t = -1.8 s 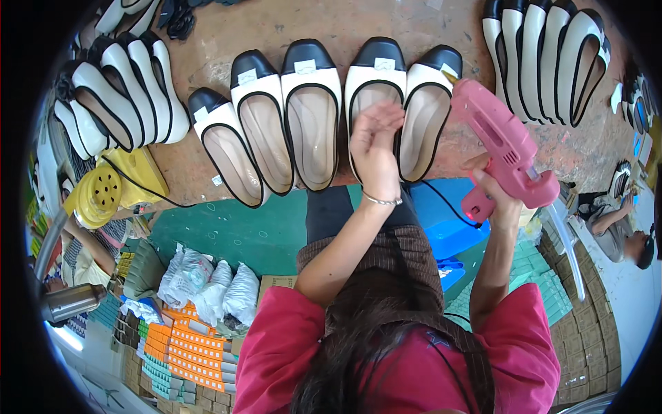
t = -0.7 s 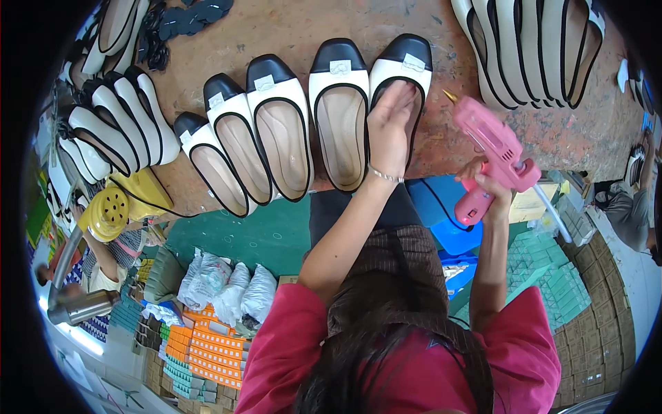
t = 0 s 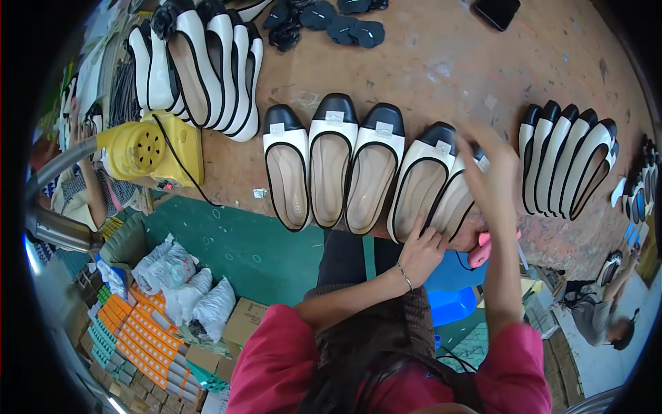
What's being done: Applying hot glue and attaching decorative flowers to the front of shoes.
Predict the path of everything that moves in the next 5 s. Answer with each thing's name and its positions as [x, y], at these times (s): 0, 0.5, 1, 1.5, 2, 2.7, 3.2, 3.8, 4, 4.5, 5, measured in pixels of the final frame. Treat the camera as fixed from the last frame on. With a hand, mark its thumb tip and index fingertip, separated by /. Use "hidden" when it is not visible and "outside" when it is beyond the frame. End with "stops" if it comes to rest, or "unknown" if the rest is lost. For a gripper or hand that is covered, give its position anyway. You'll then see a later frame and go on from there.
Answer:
white flat shoe with black toe: [287, 169] [287, 169] [287, 169] [289, 152] [286, 159] [292, 165] stops
white flat shoe with black toe: [331, 161] [331, 161] [331, 161] [331, 161] [331, 161] [331, 161] [333, 143] [331, 147] [337, 158] stops
white flat shoe with black toe: [373, 171] [373, 171] [373, 171] [373, 171] [373, 171] [373, 171] [373, 171] [373, 171] [373, 171] [373, 171] [372, 157]
black decorative flower: hidden [324, 103] [268, 176] [273, 126] [284, 126] stops
black decorative flower: hidden hidden hidden hidden hidden [290, 138] [334, 112] [342, 116] stops
black decorative flower: hidden hidden hidden hidden outside outside outside outside outside [411, 31] [394, 126]
left hand: [438, 248]/[444, 235] [300, 153]/[311, 136] [277, 172]/[292, 167] [297, 145]/[298, 132] [290, 140]/[297, 142] [299, 156]/[316, 145] [342, 139]/[349, 127] [341, 135]/[347, 136] [344, 153]/[348, 144] [386, 179]/[387, 161] [392, 145]/[393, 143]
right hand: [464, 141]/[463, 125] [348, 102]/[346, 107] [297, 184]/[284, 169] [294, 131]/[290, 119] [292, 64]/[293, 59] [316, 153]/[303, 136] [355, 120]/[349, 108] [403, 1]/outside outside [421, 32]/[424, 23] [401, 135]/[400, 124]

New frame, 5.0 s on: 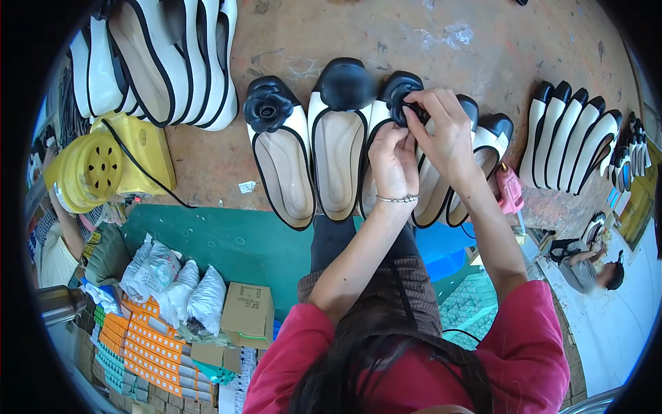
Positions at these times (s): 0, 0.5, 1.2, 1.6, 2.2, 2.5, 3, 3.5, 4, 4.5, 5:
white flat shoe with black toe: [440, 176] [440, 176] [440, 176] [437, 141] [423, 162] [435, 163] stops
white flat shoe with black toe: [481, 166] [481, 166] [481, 166] [481, 166] [481, 166] [481, 166] [481, 166] [481, 166] [475, 161] [467, 156] [470, 170]
black decorative flower: outside outside [439, 147] [480, 133] [454, 125] [455, 124] [458, 123] stops
black decorative flower: outside outside outside outside outside outside [440, 129] [475, 190] [500, 142] [490, 132] [494, 138]
left hand: [402, 124]/[403, 122] [396, 132]/[399, 122] [422, 156]/[434, 153] [444, 156]/[444, 143] [443, 134]/[446, 149] [455, 172]/[444, 147] [427, 135]/[442, 122] [463, 205]/[468, 186] [480, 155]/[480, 138] [481, 140]/[488, 146] [444, 194]/[430, 162]
right hand: [412, 113]/[413, 100] outside [454, 169]/[463, 156] [484, 143]/[492, 132] [467, 99]/[467, 92] outside [460, 126]/[475, 109] [480, 204]/[486, 193] [504, 158]/[507, 144] [497, 149]/[498, 135] [477, 195]/[483, 184]

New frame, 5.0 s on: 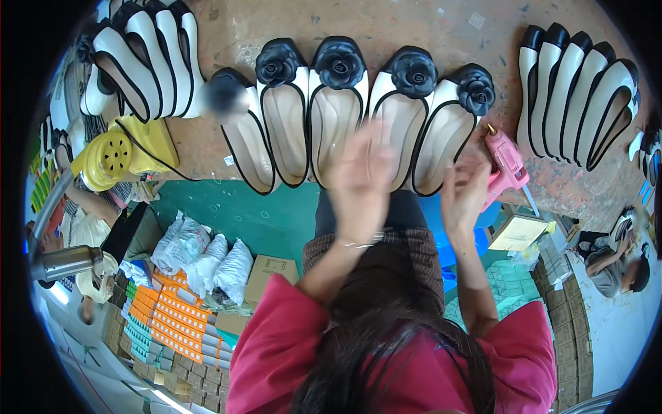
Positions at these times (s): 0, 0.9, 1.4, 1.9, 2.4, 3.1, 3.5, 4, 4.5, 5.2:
white flat shoe with black toe: [245, 135] [271, 109] [281, 102] [283, 101] [194, 36] [190, 28] [190, 28] hidden hidden hidden
white flat shoe with black toe: [283, 114] [283, 114] [302, 126] [309, 109] hidden hidden hidden hidden hidden hidden
white flat shoe with black toe: [337, 114] [337, 114] [318, 150] [322, 142] [236, 58] [224, 70] hidden hidden hidden hidden
white flat shoe with black toe: [398, 119] [374, 134] [322, 139] [328, 127] [238, 44] [226, 50] hidden hidden hidden hidden
white flat shoe with black toe: [448, 131] [415, 119] [352, 104] [361, 105] [246, 6] [229, 2] [174, 0] stops
black decorative flower: [223, 95] [246, 48] [263, 42] [266, 50] [229, 14] outside hidden hidden hidden hidden
black decorative flower: [475, 93] [442, 68] [368, 36] [393, 43] outside outside hidden hidden hidden hidden
white flat shoe with black toe: [528, 91] [528, 91] [528, 91] [528, 91] [528, 91] [528, 91] [528, 91] [528, 91] [517, 68] [286, 108]
white flat shoe with black toe: [546, 90] [546, 90] [546, 90] [546, 90] [546, 90] [546, 90] [546, 90] [546, 90] [536, 71] [320, 98]
white flat shoe with black toe: [566, 95] [566, 95] [566, 95] [566, 95] [566, 95] [566, 95] [566, 95] [566, 95] [554, 77] [359, 93]
white flat shoe with black toe: [585, 101] [585, 101] [585, 101] [585, 101] [585, 101] [585, 101] [585, 101] [585, 101] [572, 87] [406, 93]
white flat shoe with black toe: [611, 112] [611, 112] [611, 112] [611, 112] [611, 112] [611, 112] [611, 112] [611, 112] [593, 104] [477, 115]
left hand: [392, 154]/[376, 121] [259, 140]/[258, 130] [267, 136]/[266, 129] [274, 156]/[268, 133] [184, 76]/[177, 62] [190, 76]/[142, 91] [166, 47]/[115, 77] [189, 76]/[138, 93] [554, 80]/[537, 75] [326, 139]/[270, 98]
right hand: [457, 161]/[465, 148] [411, 167]/[414, 158] [366, 166]/[372, 143] [352, 166]/[375, 124] [255, 53]/[283, 3] [242, 73]/[261, 19] [186, 38]/outside [419, 46]/[454, 23] [570, 138]/[576, 133] [425, 162]/[442, 97]

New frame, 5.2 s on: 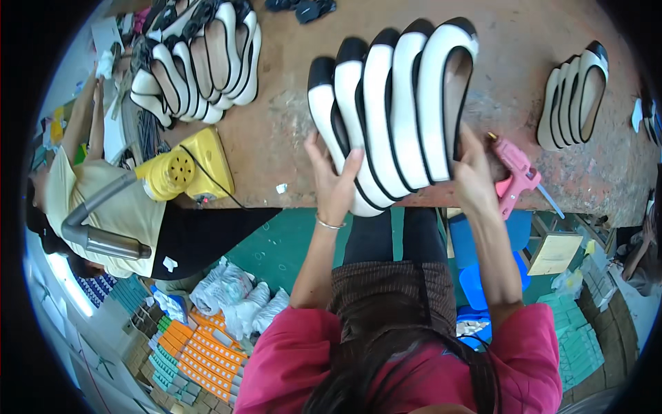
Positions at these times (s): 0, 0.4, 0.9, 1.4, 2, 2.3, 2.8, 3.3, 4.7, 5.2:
pink hot glue gun: [515, 168] [515, 168] [515, 168] [515, 168] [515, 168] [515, 168] [531, 170] [318, 153] [317, 153] [347, 149]
white flat shoe with black toe: [331, 129] [288, 174] [275, 153] [276, 155] [272, 157] [270, 158] [270, 158] [268, 154] [275, 154] [279, 162]
white flat shoe with black toe: [355, 124] [323, 161] [323, 161] [309, 152] [307, 152] [304, 160] [304, 160] [304, 160] [304, 160] [306, 142]
white flat shoe with black toe: [381, 116] [361, 150] [345, 154] [342, 148] stops
white flat shoe with black toe: [409, 107] [365, 145] [345, 140] [362, 166] [362, 123] stops
white flat shoe with black toe: [447, 100] [374, 136] [358, 129] [366, 142] [423, 155] [414, 142] stops
left hand: [360, 147]/[319, 123] [296, 184]/[275, 166] [264, 160]/[266, 157] [306, 183]/[298, 163] [306, 202]/[309, 167] [316, 190]/[300, 165] [309, 176]/[286, 163] [279, 152]/[276, 140] [284, 156]/[278, 139] [311, 151]/[312, 139]
right hand: [436, 159]/[439, 110] [411, 186]/[414, 152] [407, 167]/[409, 151] [414, 179]/[412, 170] [449, 180]/[454, 172] [503, 191]/[511, 191] [510, 197]/[511, 172] [318, 193]/[311, 176] [315, 180]/[320, 178] [339, 175]/[345, 172]

